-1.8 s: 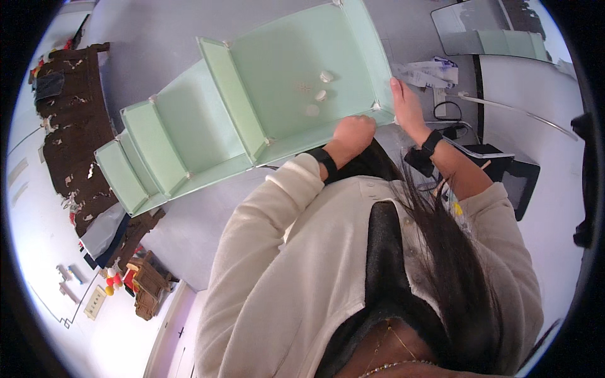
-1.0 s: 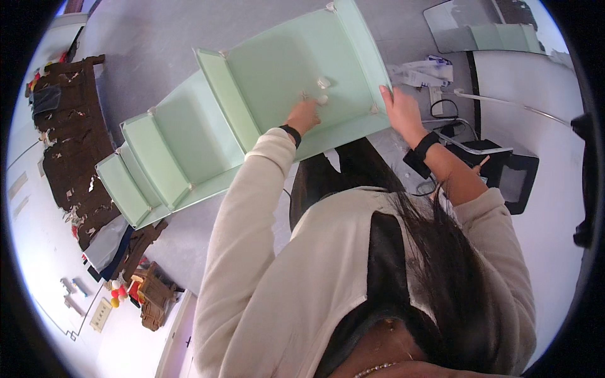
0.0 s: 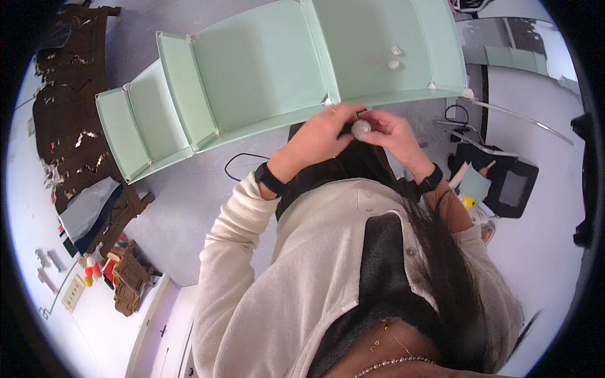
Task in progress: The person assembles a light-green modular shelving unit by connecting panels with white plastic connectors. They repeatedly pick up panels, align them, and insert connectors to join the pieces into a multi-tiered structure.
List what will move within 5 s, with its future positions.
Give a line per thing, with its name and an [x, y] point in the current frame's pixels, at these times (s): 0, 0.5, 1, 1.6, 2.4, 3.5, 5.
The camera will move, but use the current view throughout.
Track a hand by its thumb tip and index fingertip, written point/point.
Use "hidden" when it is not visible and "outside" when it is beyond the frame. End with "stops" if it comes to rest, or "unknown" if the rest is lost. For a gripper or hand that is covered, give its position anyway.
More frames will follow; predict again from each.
white plastic connector: [361, 129] [351, 116] [356, 115] [358, 117] [342, 115] [328, 121] hidden
left hand: [349, 135]/[359, 114] [337, 118]/[340, 109] [336, 120]/[337, 117] [333, 123]/[337, 117] [335, 123]/[337, 109] [319, 127]/[326, 112] [354, 123]/[353, 106]
right hand: [364, 134]/[360, 114] [356, 123]/[358, 110] [366, 122]/[365, 111] [369, 119]/[365, 111] [375, 113]/[375, 104] [364, 114]/[366, 108] [382, 86]/[380, 80]

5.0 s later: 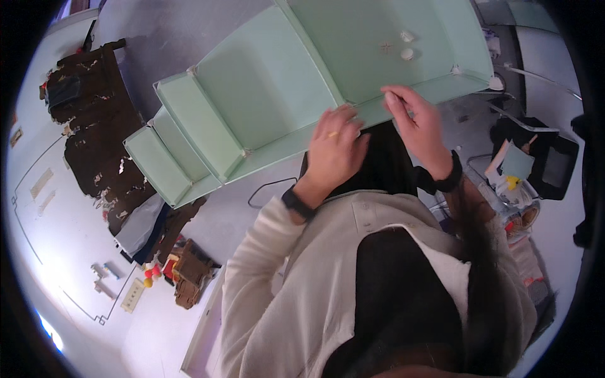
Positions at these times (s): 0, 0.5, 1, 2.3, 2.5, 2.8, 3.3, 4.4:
left hand: [365, 142]/[361, 125] [376, 136]/[381, 125] [374, 131]/[378, 120] [338, 158]/[325, 147] [344, 158]/[329, 151] [340, 153]/[332, 152] [348, 147]/[335, 144] [296, 155]/[292, 151]
right hand: [387, 101]/[385, 91] [320, 130]/[335, 131] [325, 133]/[336, 131] [505, 71]/[497, 73] [508, 76]/[500, 78] [503, 82]/[502, 79] [492, 59]/[486, 64] [421, 58]/[416, 45]

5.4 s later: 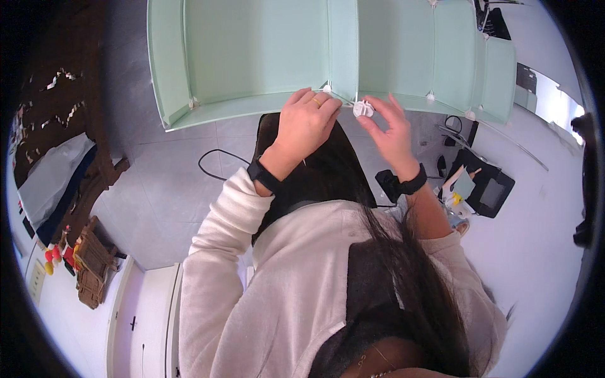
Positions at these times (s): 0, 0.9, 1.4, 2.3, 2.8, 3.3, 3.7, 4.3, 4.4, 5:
left hand: [335, 113]/[337, 105] [330, 119]/[342, 107] [330, 121]/[342, 108] [348, 119]/[349, 107] [343, 99]/[349, 76] [368, 88]/[368, 75] [360, 92]/[356, 87] [319, 120]/[319, 108] [320, 116]/[318, 112] [327, 118]/[324, 117]
right hand: [361, 118]/[366, 99] [371, 119]/[368, 102] [369, 124]/[367, 105] [359, 120]/[361, 104] [382, 100]/[376, 88] [365, 111]/[367, 110] [363, 115]/[364, 113] [374, 115]/[375, 112] stops

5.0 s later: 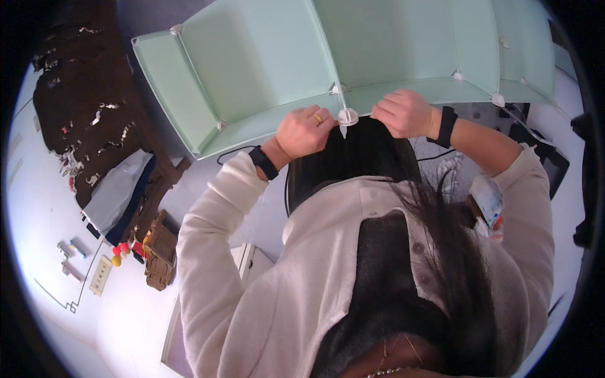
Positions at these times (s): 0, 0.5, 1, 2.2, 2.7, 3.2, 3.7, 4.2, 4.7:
white plastic connector: [505, 43] [505, 43] [505, 43] hidden [331, 90] [201, 164] stops
left hand: [331, 126]/[326, 127] [364, 100]/[358, 79] [366, 102]/[358, 95] [310, 150]/[308, 146] [193, 152]/[190, 146] [208, 170]/[195, 160] [209, 166]/[201, 163] stops
right hand: [383, 118]/[381, 114] [399, 114]/[404, 105] [397, 117]/[395, 112] [487, 40]/[489, 36] [335, 100]/[322, 87] [215, 160]/[203, 155] [218, 165]/[211, 162] [219, 167]/[210, 162] [226, 160]/[219, 154]

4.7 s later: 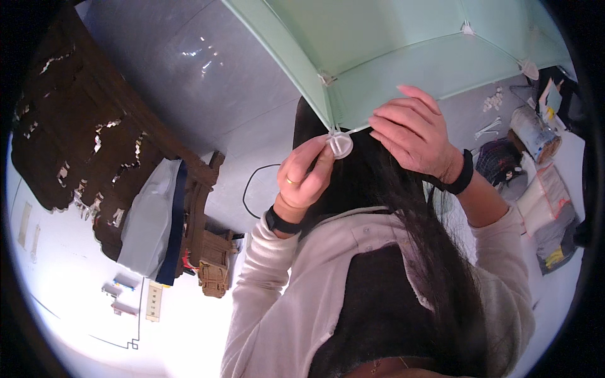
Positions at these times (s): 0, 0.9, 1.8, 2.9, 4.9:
white plastic connector: [339, 145] [323, 151] hidden hidden [332, 102]
left hand: [330, 148]/[330, 149] [317, 155]/[314, 157] [363, 108]/[339, 78] [315, 96]/[300, 76] [330, 118]/[312, 107]
right hand: [379, 130]/[377, 120] [384, 139]/[376, 128] [379, 128]/[378, 123] [372, 119]/[374, 109] [489, 88]/[489, 81]

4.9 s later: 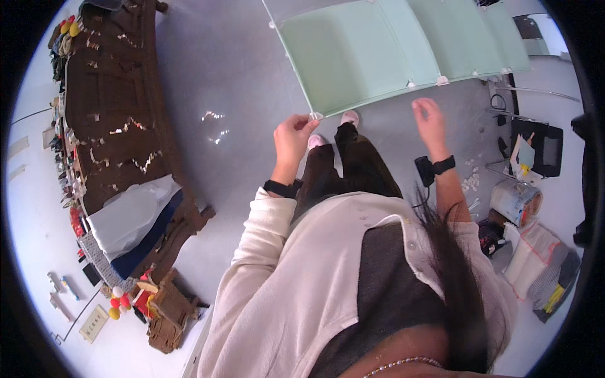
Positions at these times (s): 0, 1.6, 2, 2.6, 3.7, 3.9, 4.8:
left hand: [314, 125]/[304, 120] [267, 71]/[268, 63] [259, 69]/[257, 61] [373, 69]/[373, 54] [458, 257]/[455, 252] [437, 266]/[436, 261] [416, 293]/[413, 289]
right hand: [416, 104]/[417, 102] [443, 92]/[441, 89] [417, 168]/[415, 167] [414, 253]/[411, 252] [407, 312]/[407, 312] [407, 306]/[408, 306] [411, 296]/[410, 296]

